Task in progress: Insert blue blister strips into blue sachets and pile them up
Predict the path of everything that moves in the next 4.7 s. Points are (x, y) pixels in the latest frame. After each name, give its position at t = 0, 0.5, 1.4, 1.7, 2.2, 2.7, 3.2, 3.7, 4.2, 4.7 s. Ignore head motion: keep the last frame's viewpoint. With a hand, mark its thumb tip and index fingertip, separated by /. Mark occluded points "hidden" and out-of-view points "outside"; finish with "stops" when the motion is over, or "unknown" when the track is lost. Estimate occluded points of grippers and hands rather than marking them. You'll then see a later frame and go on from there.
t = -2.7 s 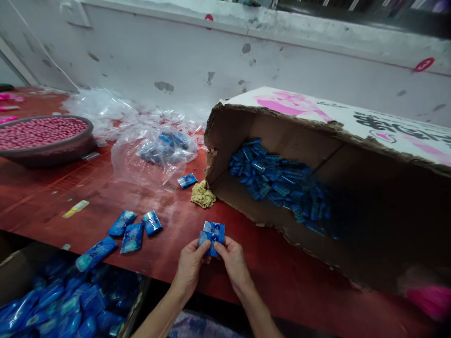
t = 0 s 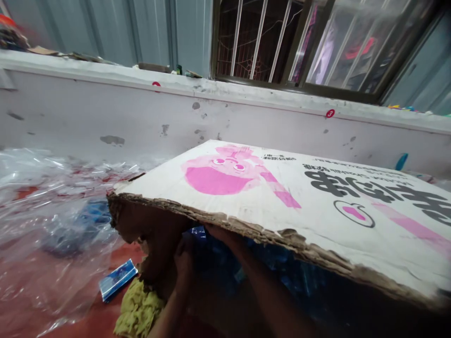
blue sachet: hidden hidden outside outside (214, 317) outside outside outside outside outside
bunch of blue blister strips: hidden (227, 265) (250, 311) outside outside outside stops

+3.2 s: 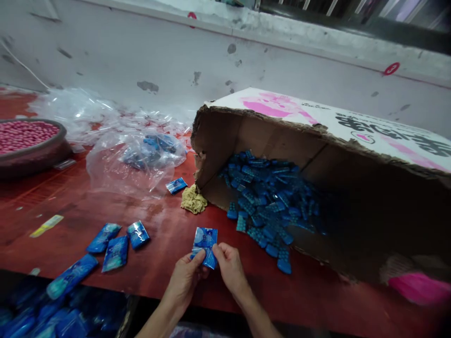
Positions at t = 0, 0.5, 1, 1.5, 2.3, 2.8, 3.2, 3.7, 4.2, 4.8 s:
blue sachet: (205, 256) (199, 258) (201, 255) (197, 257) (199, 255) (203, 262) (207, 263) (211, 266) (149, 241) (141, 235)
blue blister strip: hidden hidden (220, 251) (218, 255) (219, 257) (212, 271) (212, 273) (215, 273) hidden hidden
left hand: (206, 251)/(205, 258) (195, 254)/(194, 263) (195, 253)/(197, 263) (192, 252)/(194, 260) (192, 251)/(195, 259) (199, 251)/(201, 254) (204, 256)/(211, 250) (210, 263)/(217, 263) (141, 250)/(161, 242) (188, 252)/(191, 247)
right hand: (212, 245)/(215, 263) (236, 222)/(238, 208) (227, 253)/(226, 234) (224, 262)/(226, 241) (223, 270)/(227, 249) (213, 283)/(214, 264) (216, 276)/(224, 244) (220, 276)/(219, 248) (216, 247)/(212, 238) (212, 239)/(211, 238)

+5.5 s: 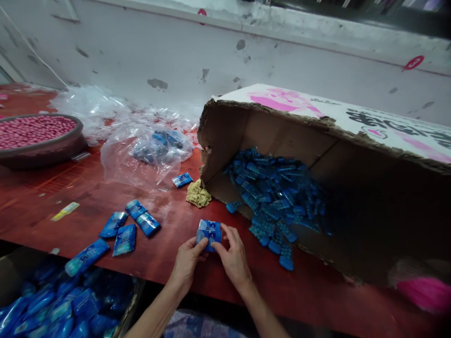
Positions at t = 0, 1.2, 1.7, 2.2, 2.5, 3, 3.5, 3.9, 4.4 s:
blue blister strip: hidden hidden hidden hidden (253, 235) (241, 242) (234, 247) stops
left hand: (209, 240)/(210, 242) (209, 242)/(209, 245) (215, 238)/(211, 248) (208, 241)/(207, 251) (207, 244)/(206, 252) (208, 242)/(210, 253) (208, 242)/(209, 251) (206, 239)/(208, 246) (205, 240)/(207, 250)
right hand: (216, 242)/(215, 228) (213, 241)/(214, 251) (220, 241)/(215, 250) (254, 224)/(257, 215) (252, 221)/(254, 217) (251, 231)/(247, 225) (241, 243)/(241, 233) (239, 248)/(242, 240) (240, 248)/(243, 241)

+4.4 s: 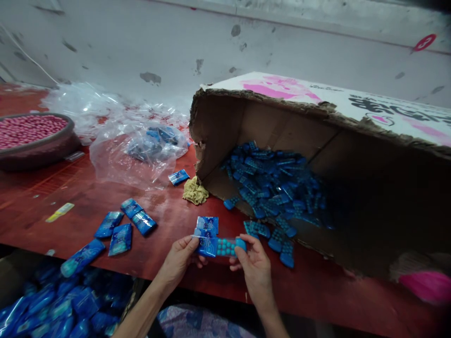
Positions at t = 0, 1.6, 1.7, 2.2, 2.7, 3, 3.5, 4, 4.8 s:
blue sachet: (206, 246) (211, 253) (211, 254) (201, 252) (137, 232) stops
blue sachet: hidden hidden hidden hidden (205, 235) (206, 232) (209, 246) (214, 248) (208, 242)
blue blister strip: (231, 247) (214, 265) (214, 265) hidden hidden hidden hidden hidden hidden
blue blister strip: (261, 229) (261, 229) (261, 229) (261, 229) (261, 229) (261, 229) (261, 229) (261, 229) (249, 231)
blue blister strip: (251, 230) (251, 230) (251, 230) (251, 230) (251, 230) (251, 230) (251, 230) (251, 230) (236, 226)
left hand: (201, 238)/(203, 248) (210, 245)/(218, 241) (210, 245)/(218, 241) (199, 239)/(202, 238) (166, 235)/(163, 224) (202, 245)/(193, 235) (212, 245)/(211, 248) (217, 245)/(218, 250) (204, 241)/(206, 249)
right hand: (237, 246)/(240, 238) (216, 270)/(222, 236) (216, 270)/(222, 237) (212, 262)/(214, 241) (211, 236)/(207, 234) (214, 239)/(208, 237) (216, 242)/(214, 249) (221, 241)/(222, 255) (243, 231)/(245, 227)

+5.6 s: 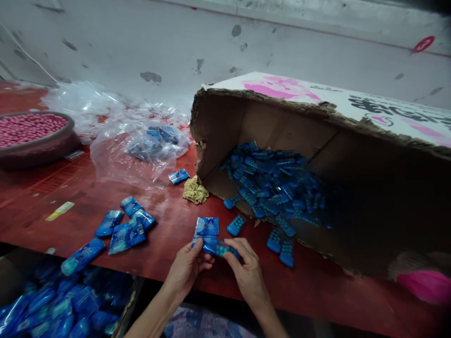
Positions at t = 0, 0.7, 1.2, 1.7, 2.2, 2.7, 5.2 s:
blue sachet: (208, 246) (211, 252) (207, 243) (213, 248) (215, 251) (149, 235) hidden
blue blister strip: (227, 251) (219, 259) (219, 256) (217, 262) (219, 258) hidden hidden
long filled blue sachet: (83, 256) (83, 256) (83, 256) (83, 256) (83, 256) (74, 259) hidden
left hand: (205, 239)/(208, 247) (206, 243)/(211, 239) (206, 241)/(209, 242) (211, 247)/(218, 247) (212, 250)/(220, 249) (142, 231)/(129, 220) (101, 210)/(85, 188)
right hand: (228, 253)/(222, 243) (220, 266)/(220, 237) (219, 261)/(218, 246) (212, 272)/(225, 232) (214, 268)/(220, 233) (214, 250)/(209, 238) unknown

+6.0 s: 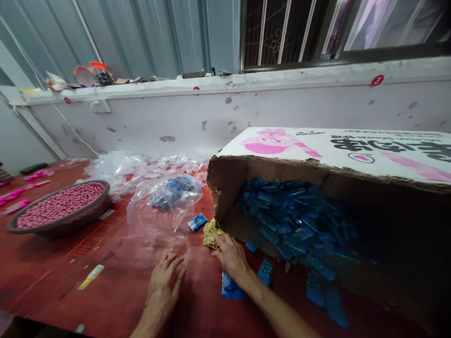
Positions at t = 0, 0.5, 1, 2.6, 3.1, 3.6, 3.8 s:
blue sachet: (231, 285) (231, 285) (231, 282) (227, 280) (233, 277) (236, 279) (241, 287)
left hand: (180, 267)/(181, 259) (205, 291)/(206, 281) (184, 281)/(180, 264) unknown
right hand: (215, 250)/(212, 237) (235, 269)/(231, 265) (239, 276)/(236, 282) (235, 285)/(230, 289) (241, 280)/(236, 283) (245, 291)/(239, 286) (245, 287)/(243, 284)

